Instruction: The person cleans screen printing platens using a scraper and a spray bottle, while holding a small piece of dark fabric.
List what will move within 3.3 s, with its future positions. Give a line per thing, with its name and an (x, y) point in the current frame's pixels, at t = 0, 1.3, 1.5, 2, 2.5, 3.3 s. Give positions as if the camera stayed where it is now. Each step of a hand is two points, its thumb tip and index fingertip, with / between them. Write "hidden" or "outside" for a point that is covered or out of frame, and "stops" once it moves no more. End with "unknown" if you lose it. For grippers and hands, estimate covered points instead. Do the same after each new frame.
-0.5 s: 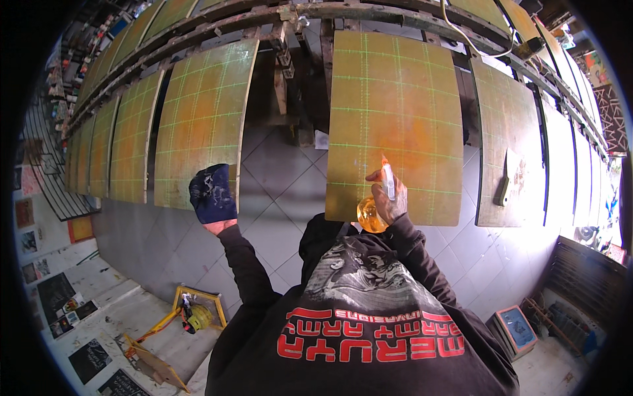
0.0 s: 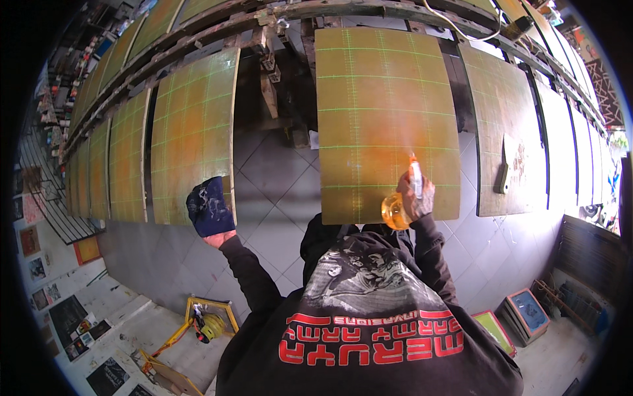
right hand: (407, 180)/(406, 184) (434, 152)/(430, 152) (413, 148)/(415, 147) (414, 128)/(413, 128) (376, 138)/(376, 115) (377, 92)/(381, 84)

